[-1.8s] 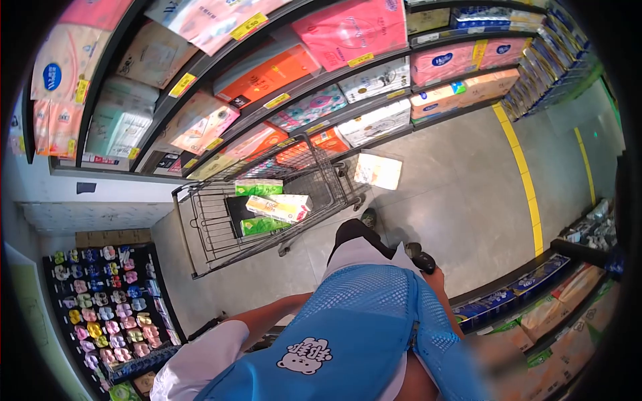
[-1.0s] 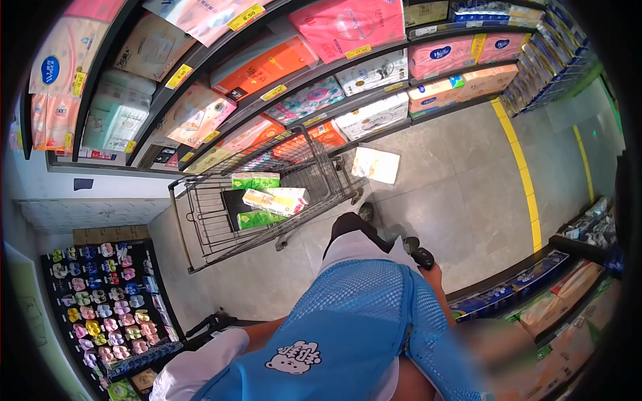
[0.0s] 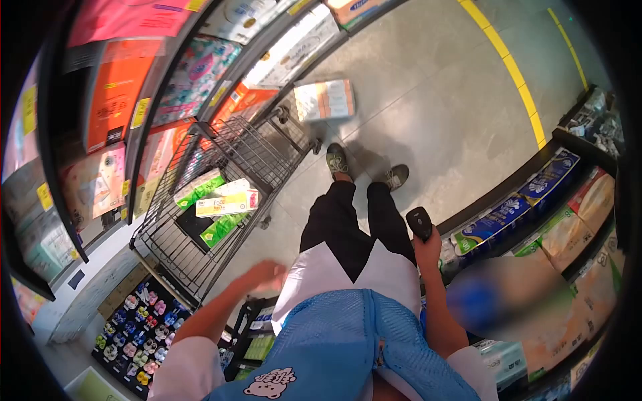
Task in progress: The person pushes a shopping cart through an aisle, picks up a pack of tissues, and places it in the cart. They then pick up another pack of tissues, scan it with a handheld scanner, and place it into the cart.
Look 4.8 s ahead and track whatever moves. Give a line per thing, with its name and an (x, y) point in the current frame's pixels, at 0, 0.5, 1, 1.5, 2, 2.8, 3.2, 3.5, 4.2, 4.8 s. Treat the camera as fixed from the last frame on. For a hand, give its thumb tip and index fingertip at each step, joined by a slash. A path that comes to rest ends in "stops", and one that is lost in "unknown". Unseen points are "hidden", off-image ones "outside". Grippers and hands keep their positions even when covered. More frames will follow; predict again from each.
peach and white tissue pack: (324, 100) (324, 100) (324, 100) (328, 103) (329, 118) (330, 228) (231, 341) (213, 365) (148, 327) (164, 327)
black handheld barcode scanner: (419, 223) (413, 222) (422, 228) (424, 232) (406, 223) (406, 264) (396, 285) (371, 287) (315, 289) (294, 282)
left hand: (284, 277)/(282, 280) (342, 146)/(336, 141) (319, 75)/(316, 73) (313, 65)/(314, 70) (334, 115)/(328, 112) (303, 256)/(311, 249) (222, 352)/(222, 354) (201, 370)/(198, 372) (148, 357)/(147, 355) (160, 336)/(157, 332)
right hand: (416, 232)/(422, 227) (410, 232)/(419, 221) (414, 228)/(427, 221) (413, 231)/(429, 226) (404, 232)/(413, 220) (400, 274)/(407, 268) (387, 291)/(394, 287) (379, 297)/(386, 296) (313, 295)/(318, 293) (292, 286)/(297, 284)

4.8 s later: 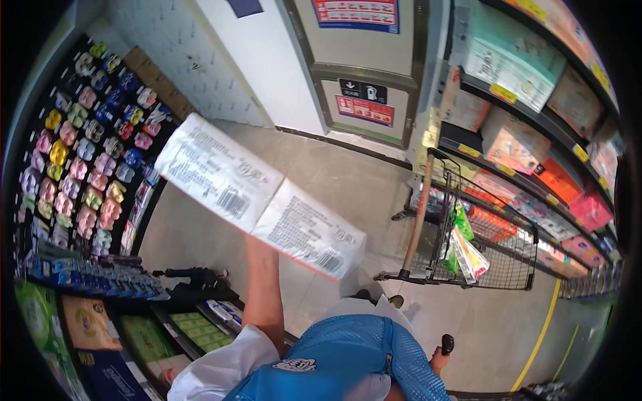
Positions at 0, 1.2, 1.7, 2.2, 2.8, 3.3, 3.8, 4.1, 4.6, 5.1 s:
peach and white tissue pack: (261, 198) (327, 139) (328, 142) (347, 134) (447, 129) (506, 149) (574, 149) (573, 158) (519, 195) (556, 184)
black handheld barcode scanner: (447, 344) (332, 236) (333, 229) (388, 235) (445, 275) (460, 266) (443, 258) (440, 275) (439, 279) (442, 288)
left hand: (255, 193)/(260, 184) (300, 125)/(313, 121) (298, 129)/(309, 126) (310, 113)/(320, 109) (409, 92)/(412, 91) (484, 107)/(491, 106) (582, 129)/(583, 129) (582, 166)/(595, 161) (517, 192)/(530, 189) (550, 181)/(553, 177)
right hand: (438, 346)/(439, 347) (330, 245)/(345, 234) (331, 238)/(343, 229) (385, 243)/(396, 237) (439, 282)/(449, 280) (453, 270)/(464, 275) (435, 258)/(445, 262) (430, 273)/(440, 278) (429, 276)/(439, 282) (436, 283)/(444, 288)

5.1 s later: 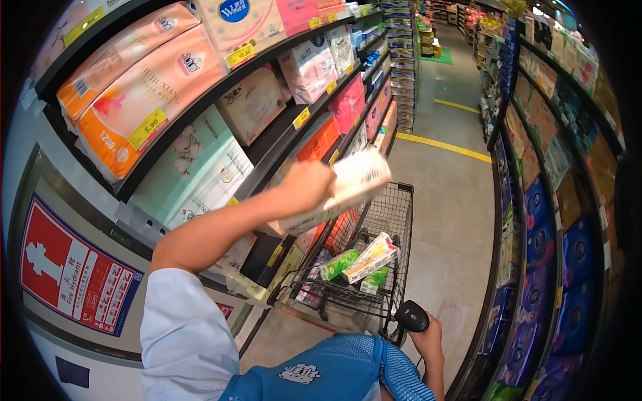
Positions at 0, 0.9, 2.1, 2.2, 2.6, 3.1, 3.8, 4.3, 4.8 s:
peach and white tissue pack: (334, 192) (274, 104) (265, 104) (266, 105) (291, 113) (295, 109) (293, 122) (355, 188) (351, 247)
black handheld barcode scanner: (411, 317) (423, 323) (420, 324) (419, 323) (403, 318) (423, 324) (408, 321) (412, 320) (417, 327)
left hand: (327, 192)/(323, 186) (272, 86)/(269, 81) (291, 127)/(291, 118) (307, 154)/(306, 143) (300, 141)/(295, 109) (292, 139)/(277, 103) (273, 157)/(261, 120) (308, 218)/(302, 204) (307, 265)/(308, 261)
right hand: (406, 325)/(411, 315) (417, 329)/(424, 319) (412, 330)/(419, 321) (412, 329)/(419, 320) (400, 326)/(404, 314) (415, 331)/(421, 321) (401, 329)/(406, 317) (406, 329)/(411, 318) (411, 334)/(417, 323)

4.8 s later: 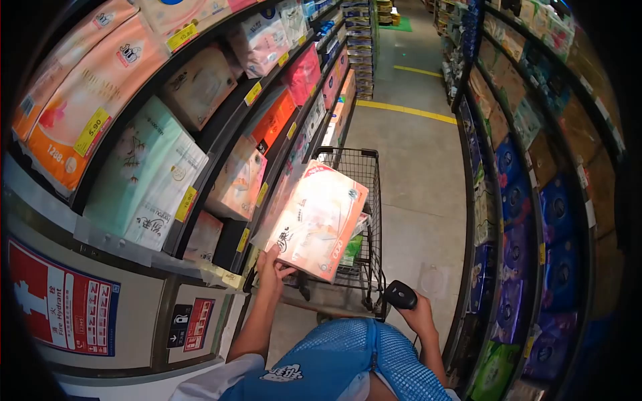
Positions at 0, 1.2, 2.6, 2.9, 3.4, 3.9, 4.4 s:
peach and white tissue pack: (318, 221) (205, 281) (196, 272) (197, 270) (196, 267) (204, 258) (217, 235)
black handheld barcode scanner: (400, 296) (378, 290) (375, 286) (378, 285) (374, 280) (376, 283) (378, 285)
left hand: (275, 246)/(276, 242) (211, 314)/(179, 303) (185, 277)/(164, 259) (190, 262)/(163, 251) (183, 275)/(155, 263) (204, 271)/(178, 272) (215, 247)/(189, 256)
right hand: (395, 304)/(399, 292) (375, 299)/(376, 289) (372, 295)/(373, 289) (375, 293)/(375, 288) (370, 289)/(370, 280) (373, 292)/(373, 284) (375, 294)/(376, 285)

